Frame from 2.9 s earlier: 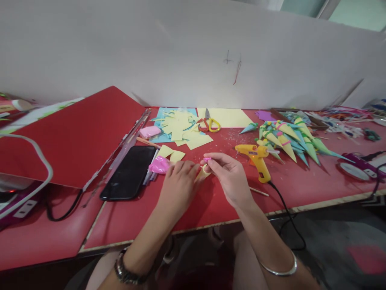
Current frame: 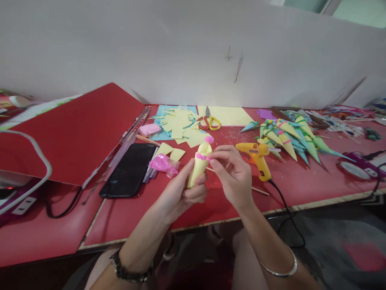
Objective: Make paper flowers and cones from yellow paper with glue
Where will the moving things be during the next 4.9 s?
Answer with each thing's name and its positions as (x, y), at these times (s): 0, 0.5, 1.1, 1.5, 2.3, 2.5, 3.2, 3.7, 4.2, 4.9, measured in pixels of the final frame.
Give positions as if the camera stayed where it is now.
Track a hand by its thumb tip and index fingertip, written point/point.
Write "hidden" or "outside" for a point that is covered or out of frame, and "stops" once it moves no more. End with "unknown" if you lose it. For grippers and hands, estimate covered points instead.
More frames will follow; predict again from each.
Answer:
yellow paper cone with pink clay trim: (200, 164) (196, 165) (195, 160) (195, 163) (197, 166) (198, 168) (179, 154) stops
plastic bag of bright pink clay: (163, 164) (163, 164) (163, 164) (163, 164) (163, 164) (163, 164) (166, 173) (175, 169) (181, 171) (178, 172)
left hand: (195, 159)/(197, 185) (194, 160)/(191, 187) (197, 169)/(197, 168) (195, 172)/(196, 174) (194, 177)/(189, 185) (198, 179)/(188, 189) (170, 176)/(173, 161) (182, 167)/(174, 166) (181, 173)/(184, 172) (182, 169)/(186, 167)
right hand: (212, 159)/(207, 159) (207, 166)/(203, 160) (203, 164)/(200, 164) (201, 173)/(195, 169) (203, 168)/(198, 165) (203, 171)/(197, 166) (203, 170)/(198, 165) (195, 173)/(187, 161) (187, 175)/(181, 171) (225, 147)/(220, 149)

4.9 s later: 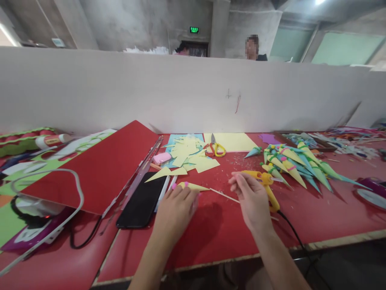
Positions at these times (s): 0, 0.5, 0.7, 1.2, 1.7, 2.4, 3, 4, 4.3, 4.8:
yellow paper cone with pink clay trim: (191, 187) (191, 187) (191, 186) (197, 181) (203, 188) (197, 179) (196, 183) (204, 181) stops
plastic bag of bright pink clay: (193, 205) (170, 201) stops
left hand: (193, 197)/(197, 195) (185, 188)/(183, 176) (187, 191)/(189, 184) (196, 182)/(193, 177) (200, 184)/(195, 187) (202, 184)/(193, 172) (206, 185)/(203, 192) (200, 178)/(203, 195) (201, 179)/(205, 192) (204, 180)/(205, 192)
right hand: (232, 177)/(228, 179) (214, 188)/(209, 186) (217, 184)/(212, 184) (220, 185)/(217, 187) (225, 181)/(216, 178) (207, 188)/(201, 182) (216, 183)/(212, 182) (210, 186)/(204, 185) (209, 185)/(204, 185) (209, 189)/(209, 184)

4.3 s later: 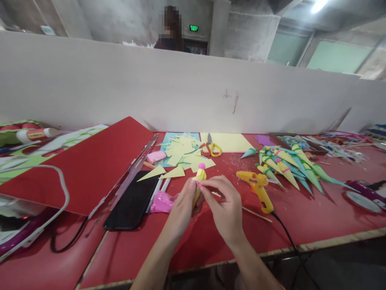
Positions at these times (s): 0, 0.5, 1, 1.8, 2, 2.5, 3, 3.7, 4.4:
yellow paper cone with pink clay trim: (198, 182) (199, 181) (199, 181) (197, 182) (203, 188) (197, 198) stops
plastic bag of bright pink clay: (162, 202) (162, 202) (162, 202) (162, 202) (162, 202) (178, 198) (175, 200) (185, 196) (189, 198)
left hand: (196, 180)/(200, 193) (199, 180)/(199, 193) (199, 183)/(198, 196) (200, 188)/(200, 181) (197, 200)/(196, 183) (186, 201)/(187, 180) (170, 208)/(179, 192) (180, 201)/(187, 190) (190, 203)/(194, 199)
right hand: (204, 186)/(198, 185) (203, 190)/(203, 185) (203, 189)/(203, 188) (215, 182)/(214, 177) (215, 184)/(211, 182) (212, 187)/(207, 187) (203, 198)/(189, 191) (193, 197)/(187, 191) (192, 200)/(186, 196)

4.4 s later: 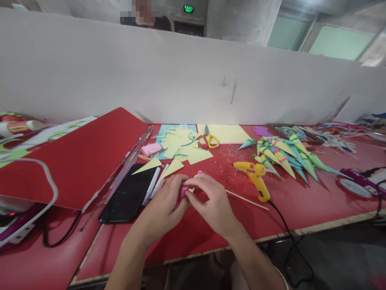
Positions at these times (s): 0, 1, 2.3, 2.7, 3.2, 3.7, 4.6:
yellow paper cone with pink clay trim: (192, 189) (192, 189) (192, 173) (191, 172) (195, 173) stops
plastic bag of bright pink clay: (183, 190) (188, 193) (162, 193) stops
left hand: (186, 195)/(191, 190) (188, 198)/(198, 187) (194, 181)/(193, 177) (195, 178)/(193, 188) (199, 180)/(201, 189) (201, 181)/(201, 193) (201, 181)/(199, 195)
right hand: (188, 192)/(181, 188) (189, 194)/(186, 198) (212, 171)/(207, 166) (208, 172)/(204, 170) (208, 173)/(205, 173) (206, 176)/(201, 172) (205, 177)/(202, 175)

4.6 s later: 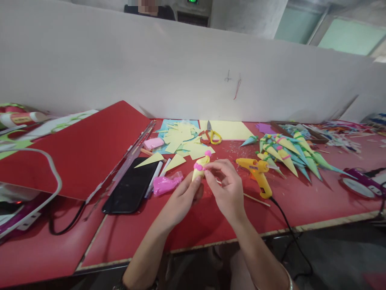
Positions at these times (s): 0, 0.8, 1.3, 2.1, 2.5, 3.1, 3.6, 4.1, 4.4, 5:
yellow paper cone with pink clay trim: (200, 168) (203, 168) (204, 168) (202, 183) (198, 200) (198, 200) (198, 200) (198, 200) (198, 200) (203, 174)
plastic bag of bright pink clay: (166, 184) (166, 184) (166, 184) (166, 184) (177, 183) (188, 182) (190, 187) (195, 186) (150, 186) (160, 187)
left hand: (203, 175)/(201, 190) (203, 176)/(202, 191) (204, 177)/(202, 193) (199, 191)/(193, 183) (180, 187)/(181, 174) (199, 186)/(192, 173) (202, 188)/(199, 175) (198, 182)/(200, 172) (177, 179)/(180, 165) (202, 181)/(203, 172)
right hand: (208, 171)/(204, 169) (207, 171)/(212, 160) (207, 171)/(212, 160) (220, 166)/(219, 162) (213, 170)/(211, 166) (197, 182)/(194, 173) (194, 185)/(191, 180) (209, 175)/(208, 182) (224, 162)/(218, 169) (218, 164)/(212, 162)

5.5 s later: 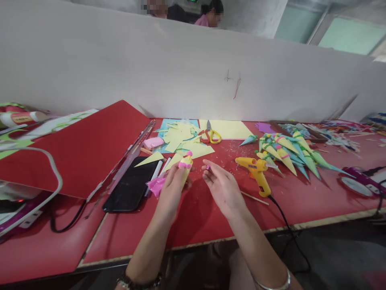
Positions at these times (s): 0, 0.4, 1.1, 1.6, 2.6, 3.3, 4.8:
yellow paper cone with pink clay trim: (185, 168) (188, 174) (186, 175) (189, 177) (193, 178) (194, 178) (191, 189)
plastic bag of bright pink clay: (157, 186) (157, 186) (157, 186) (157, 186) (157, 186) (157, 186) (182, 179)
left hand: (187, 165)/(191, 167) (188, 165)/(195, 174) (186, 163)/(197, 176) (189, 164)/(200, 178) (193, 166)/(197, 173) (197, 166)/(198, 178) (180, 179)/(182, 175)
right hand: (210, 166)/(207, 162) (207, 167)/(202, 166) (208, 166)/(201, 167) (207, 168)/(204, 168) (199, 174)/(194, 173) (201, 173)/(201, 170) (207, 175)/(201, 171)

